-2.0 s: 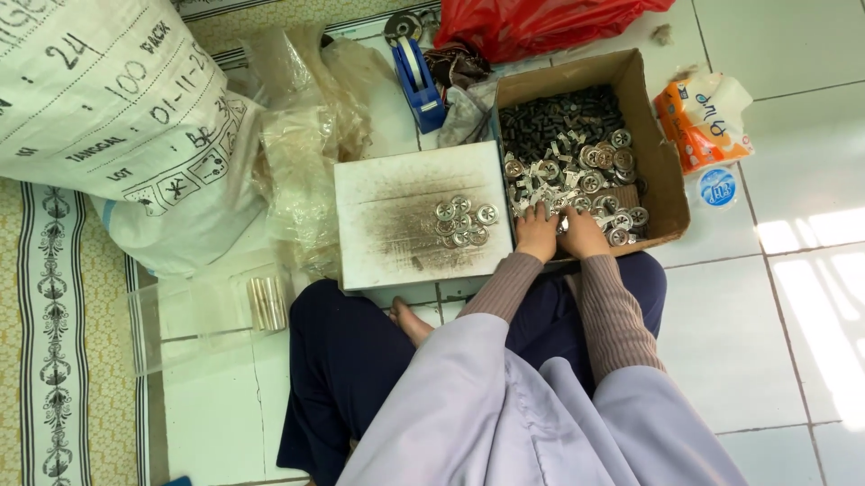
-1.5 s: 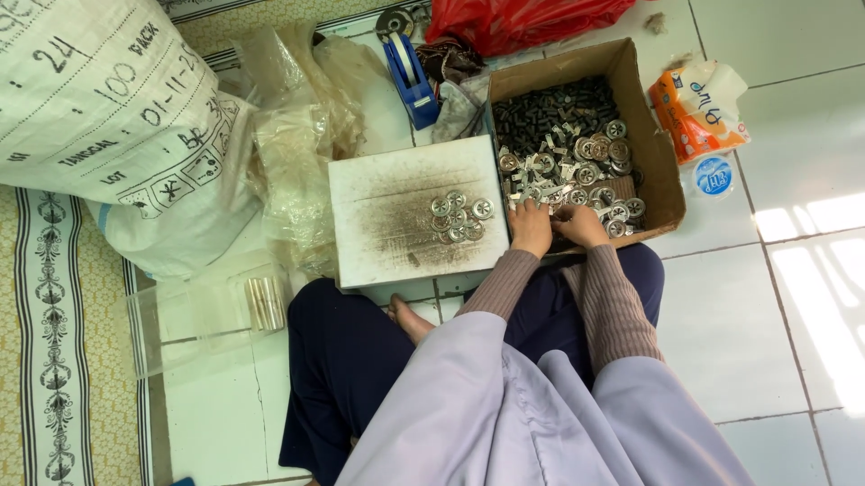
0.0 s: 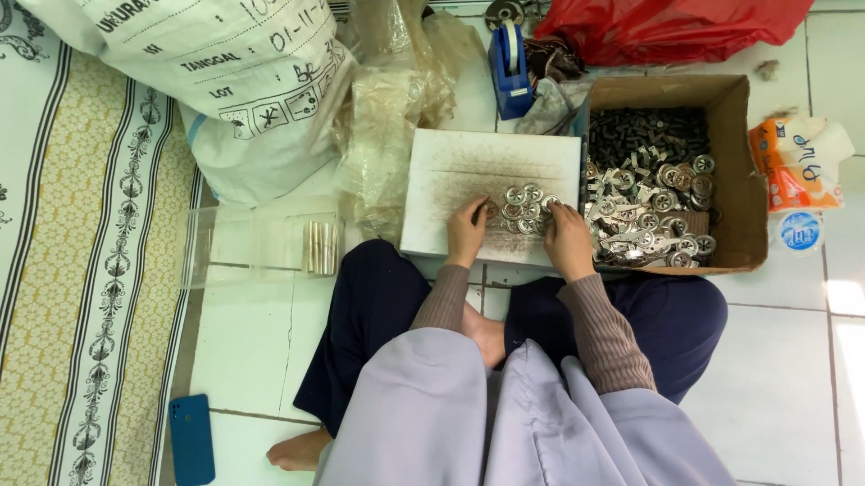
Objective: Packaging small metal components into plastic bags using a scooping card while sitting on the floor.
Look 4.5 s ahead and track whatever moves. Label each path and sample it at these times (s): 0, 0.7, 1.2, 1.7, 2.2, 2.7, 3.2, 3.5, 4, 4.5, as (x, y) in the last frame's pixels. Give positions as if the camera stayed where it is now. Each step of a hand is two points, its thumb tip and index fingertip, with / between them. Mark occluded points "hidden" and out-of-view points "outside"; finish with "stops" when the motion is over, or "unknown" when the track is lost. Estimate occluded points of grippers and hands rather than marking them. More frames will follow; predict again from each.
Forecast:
clear plastic bag: hidden hidden hidden hidden (353, 170) (353, 179) (426, 154) (423, 165) (439, 215) (436, 207)
left hand: (485, 206)/(487, 198) (516, 221)/(510, 193) (474, 204)/(459, 179) (347, 198)/(337, 196) (359, 193)/(358, 195) (350, 196)/(357, 203) (362, 205)/(358, 207) (383, 199)/(357, 182) (426, 206)/(426, 204) (461, 243)/(446, 228)
right hand: (554, 223)/(548, 205) (533, 218)/(541, 196) (513, 223)/(522, 199) (365, 205)/(357, 183) (372, 204)/(361, 186) (372, 197)/(358, 186) (447, 156)/(439, 145) (454, 160)/(446, 153) (442, 211)/(434, 222) (438, 249)/(438, 220)

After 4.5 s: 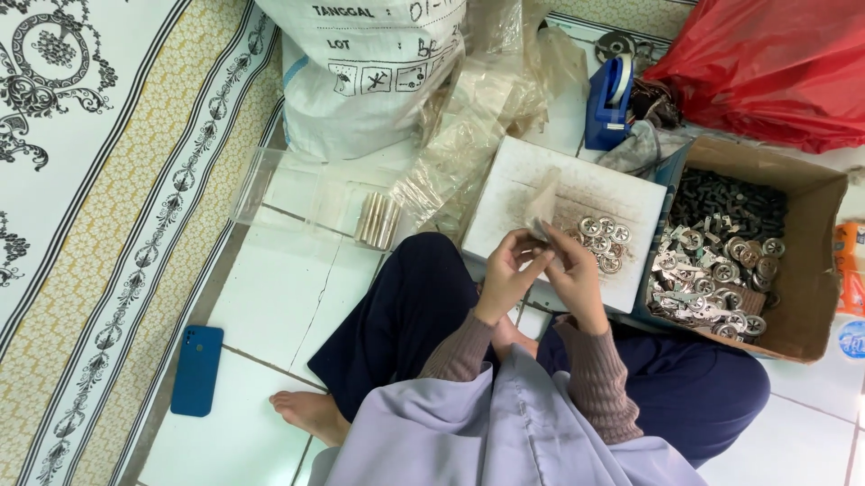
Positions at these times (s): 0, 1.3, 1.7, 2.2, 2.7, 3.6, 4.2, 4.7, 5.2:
clear plastic bag: (542, 212) (543, 244) (554, 249) (570, 240) (584, 242) (552, 191) (533, 210) (543, 176) (582, 208)
left hand: (556, 254)/(543, 235) (517, 240)/(518, 233) (530, 243)/(531, 236) (550, 228)/(547, 220) (598, 213)/(597, 206) (553, 168)/(548, 160) (587, 198)/(584, 193) (521, 152)/(520, 147) (569, 180)/(567, 175)
right hand: (531, 252)/(540, 226) (561, 240)/(566, 226) (572, 236)/(574, 228) (642, 223)/(651, 207) (613, 220)/(648, 196) (562, 243)/(567, 230) (626, 213)/(628, 204) (564, 257)/(572, 231) (593, 230)/(592, 228)

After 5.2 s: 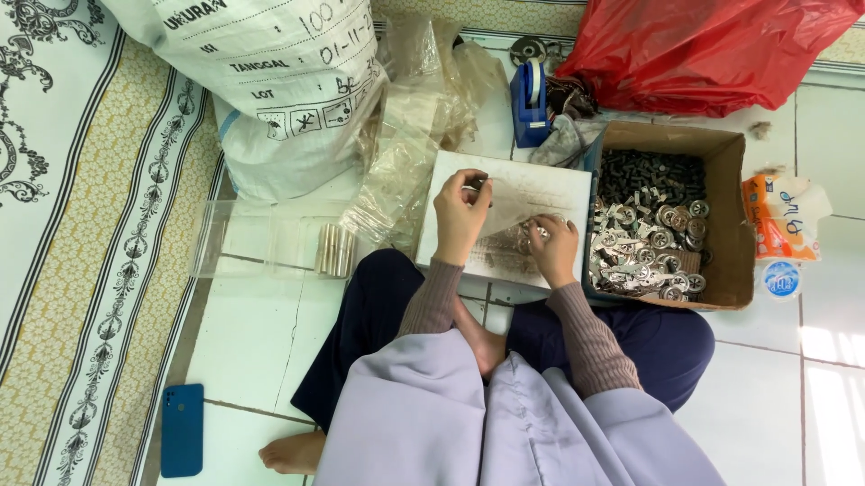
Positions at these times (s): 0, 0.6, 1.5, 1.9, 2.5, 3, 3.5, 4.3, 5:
clear plastic bag: (503, 207) (512, 215) (492, 206) (502, 211) (501, 216) (445, 195) (515, 225) (519, 225) (456, 190)
left hand: (486, 183)/(484, 179) (502, 187)/(498, 187) (476, 183)/(472, 181) (485, 184)/(482, 184) (512, 192)/(508, 190) (433, 167)/(428, 167) (519, 201)/(515, 199) (521, 200)/(515, 198) (445, 160)/(439, 156)
right hand: (531, 222)/(530, 220) (547, 208)/(550, 191) (527, 250)/(525, 239) (541, 225)/(547, 213) (529, 218)/(536, 185) (575, 212)/(585, 198) (524, 221)/(536, 208) (531, 227)/(545, 214) (534, 249)/(537, 225)

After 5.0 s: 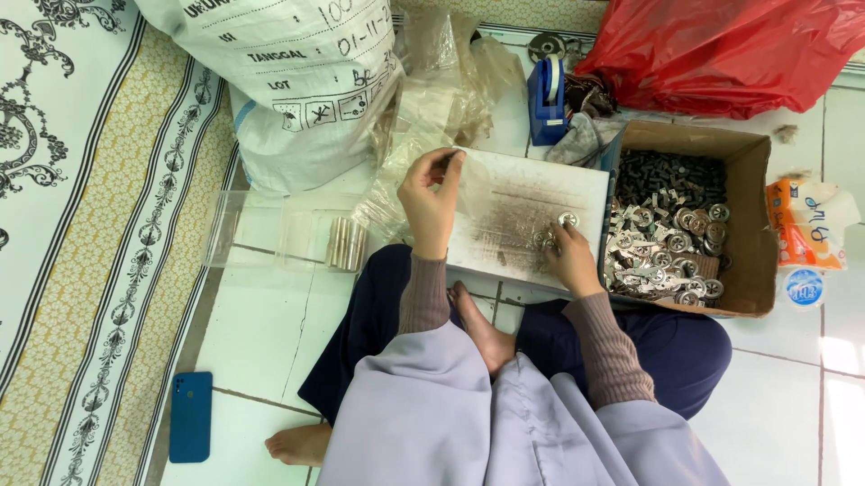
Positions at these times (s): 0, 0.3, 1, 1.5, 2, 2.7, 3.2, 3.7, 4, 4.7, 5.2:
clear plastic bag: (472, 186) (507, 206) (469, 211) (470, 211) (482, 198) (524, 214) (476, 201) (505, 210) (507, 212) (523, 218) (489, 201)
bunch of round silver metal discs: (560, 231) (560, 231) (560, 231) (560, 231) (560, 231) (560, 231) (544, 231) (546, 241) (547, 242) (541, 219) (576, 219)
left hand: (462, 155)/(456, 151) (504, 178)/(498, 175) (536, 195)/(532, 192) (534, 193)/(531, 191) (482, 172)/(478, 168) (529, 189)/(525, 186) (472, 169)/(468, 166) (499, 180)/(494, 177) (501, 185)/(495, 182) (529, 193)/(525, 191) (481, 173)/(475, 168)
right hand: (547, 249)/(551, 225) (545, 252)/(547, 236) (587, 212)/(588, 195) (551, 216)/(558, 201) (578, 213)/(589, 200) (533, 212)/(541, 194) (541, 256)/(536, 233) (547, 253)/(551, 232) (544, 253)/(549, 237) (545, 229)/(552, 201) (580, 218)/(592, 192)

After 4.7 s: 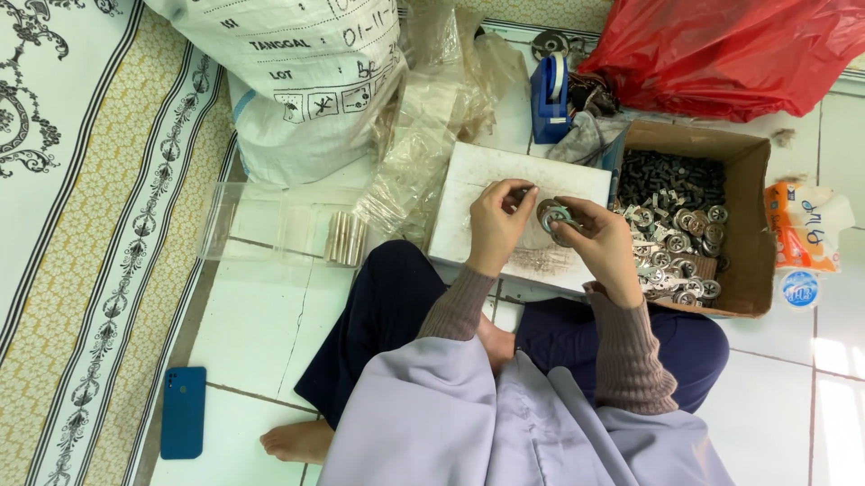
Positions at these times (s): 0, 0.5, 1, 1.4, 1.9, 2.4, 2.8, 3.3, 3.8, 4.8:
clear plastic bag: (528, 216) (495, 198) (525, 216) (528, 214) (520, 206) (542, 216) (557, 210) (650, 175) (610, 163) (499, 204)
bunch of round silver metal discs: (554, 216) (590, 215) (548, 213) (561, 224) (573, 220) (571, 221) (570, 221) (568, 221) (565, 238) (550, 251)
left hand: (535, 191)/(531, 188) (488, 170)/(482, 164) (526, 187)/(521, 184) (523, 186)/(518, 183) (514, 180)/(509, 175) (533, 190)/(528, 188) (536, 189)/(530, 184) (497, 209)/(484, 185) (539, 257)/(535, 235) (532, 256)/(535, 241)
right hand: (550, 227)/(557, 199) (586, 216)/(598, 190) (543, 216)/(556, 192) (552, 218)/(566, 185) (568, 210)/(602, 182) (581, 213)/(612, 186) (512, 233)/(520, 205) (613, 207)/(593, 204) (595, 221)/(576, 204) (564, 259)/(570, 239)

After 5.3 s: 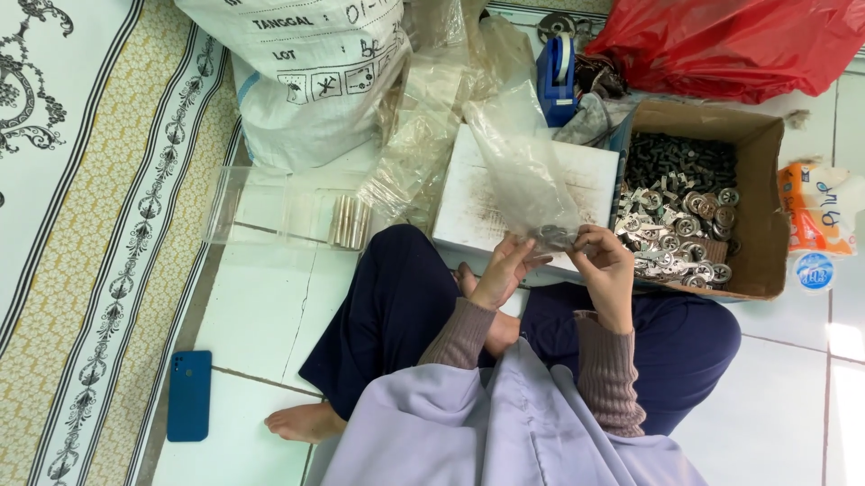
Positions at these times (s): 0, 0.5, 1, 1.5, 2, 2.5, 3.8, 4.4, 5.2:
clear plastic bag: (524, 169) (512, 204) (558, 188) (543, 224) (545, 204) (555, 196) (554, 223) stops
bunch of round silver metal discs: (556, 236) (562, 243) (565, 240) (548, 245) (548, 241) (556, 238) (533, 243) stops
left hand: (532, 241)/(539, 224) (527, 256)/(526, 238) (542, 251)/(537, 220) (532, 238)/(526, 236) (533, 236)/(536, 232) (545, 236)/(550, 227) (538, 199)/(543, 189) (530, 195)/(531, 171) (546, 204)/(554, 193)
right hand: (569, 246)/(576, 249) (582, 241)/(591, 235) (601, 239)/(613, 238) (556, 246)/(562, 222) (570, 245)/(575, 223) (580, 242)/(584, 221) (596, 204)/(597, 194) (605, 206)/(597, 212) (589, 209)/(584, 197)

